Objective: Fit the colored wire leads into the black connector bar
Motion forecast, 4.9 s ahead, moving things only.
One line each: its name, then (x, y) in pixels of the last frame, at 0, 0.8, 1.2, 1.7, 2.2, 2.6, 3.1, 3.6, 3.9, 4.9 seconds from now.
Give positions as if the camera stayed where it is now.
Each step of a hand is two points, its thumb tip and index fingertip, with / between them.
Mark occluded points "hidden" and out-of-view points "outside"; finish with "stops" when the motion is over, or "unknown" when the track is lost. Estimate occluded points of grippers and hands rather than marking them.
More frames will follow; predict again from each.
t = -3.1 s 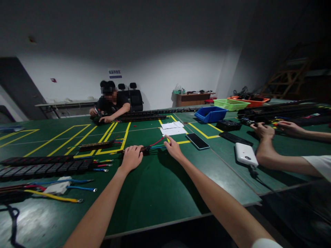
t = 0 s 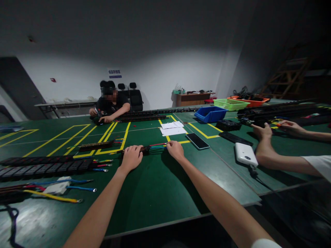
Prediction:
right hand: (168, 144)/(166, 145) (168, 143)/(165, 145) (168, 143)/(166, 137) (167, 144)/(165, 146) (168, 144)/(165, 136) (168, 145)/(166, 140) (167, 144)/(166, 143) (168, 145)/(166, 138) (167, 144)/(167, 142) (166, 141)/(168, 149)

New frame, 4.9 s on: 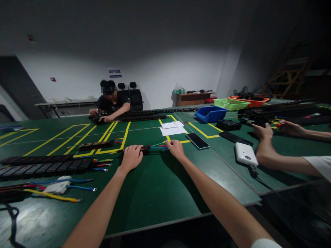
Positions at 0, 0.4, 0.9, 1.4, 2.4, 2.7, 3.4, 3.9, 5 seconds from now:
right hand: (167, 141)/(168, 148) (167, 142)/(169, 148) (167, 143)/(169, 149) (167, 142)/(167, 148) (165, 141)/(167, 143) (164, 141)/(167, 142) (165, 140)/(165, 139) (166, 138)/(165, 141) (166, 141)/(164, 137)

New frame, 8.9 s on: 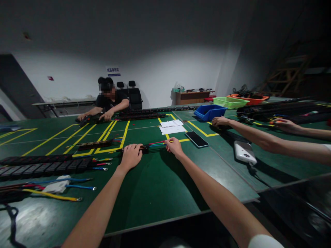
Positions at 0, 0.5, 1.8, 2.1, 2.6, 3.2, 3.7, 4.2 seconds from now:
right hand: (165, 141)/(167, 142) (165, 141)/(165, 144) (166, 142)/(167, 143) (167, 142)/(168, 147) (168, 143)/(167, 146) (170, 142)/(166, 139) (166, 148)/(164, 143) (166, 145)/(165, 147)

